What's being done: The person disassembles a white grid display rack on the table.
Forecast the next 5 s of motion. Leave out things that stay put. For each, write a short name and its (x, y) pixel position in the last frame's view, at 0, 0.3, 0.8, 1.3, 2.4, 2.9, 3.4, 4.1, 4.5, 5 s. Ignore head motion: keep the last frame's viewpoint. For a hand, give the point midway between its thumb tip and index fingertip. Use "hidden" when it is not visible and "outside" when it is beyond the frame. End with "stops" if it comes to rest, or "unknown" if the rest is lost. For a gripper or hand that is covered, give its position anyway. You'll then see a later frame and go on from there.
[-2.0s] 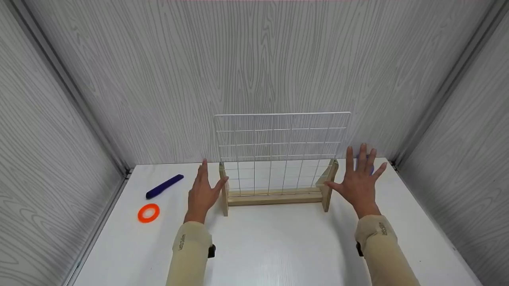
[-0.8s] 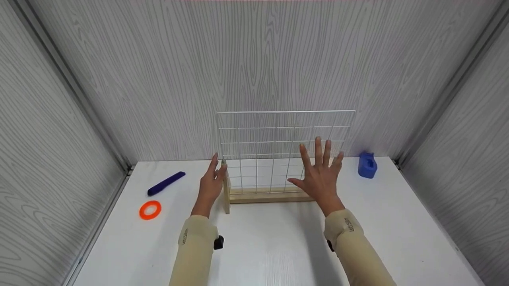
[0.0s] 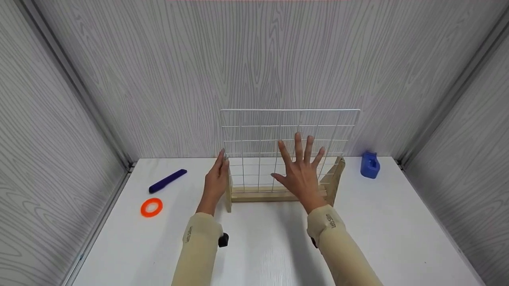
right hand: (271, 156) (266, 156) (263, 153) (264, 153) (267, 147) stops

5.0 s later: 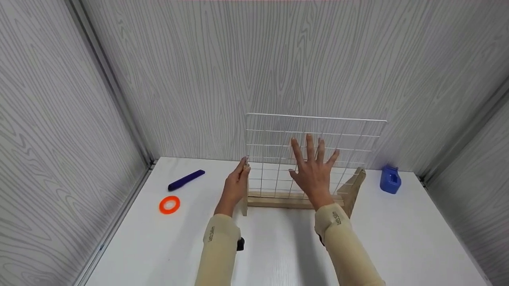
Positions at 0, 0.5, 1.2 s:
white wire grid panel: (308, 160) (308, 154) (310, 147)
right hand: (287, 151) (288, 146) (289, 140)

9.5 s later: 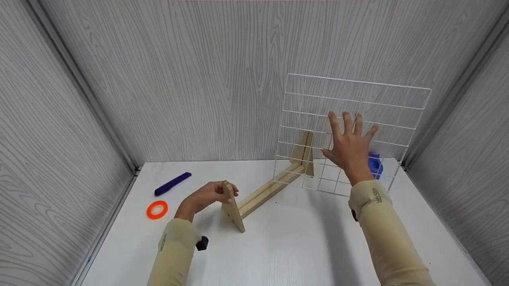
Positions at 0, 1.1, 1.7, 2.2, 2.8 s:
left hand: (231, 192) (237, 208) (241, 211) (246, 216) (253, 218)

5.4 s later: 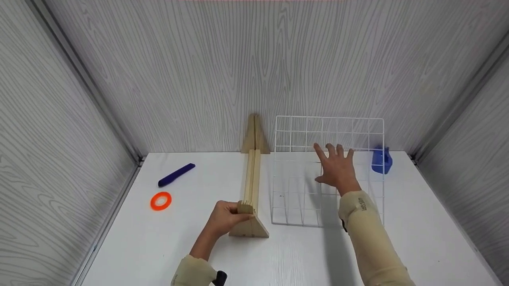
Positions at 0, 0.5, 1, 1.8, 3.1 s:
white wire grid panel: (328, 168) (327, 173) (325, 178) (325, 193) (323, 204)
right hand: (311, 159) (309, 163) (309, 167) (309, 181) (307, 191)

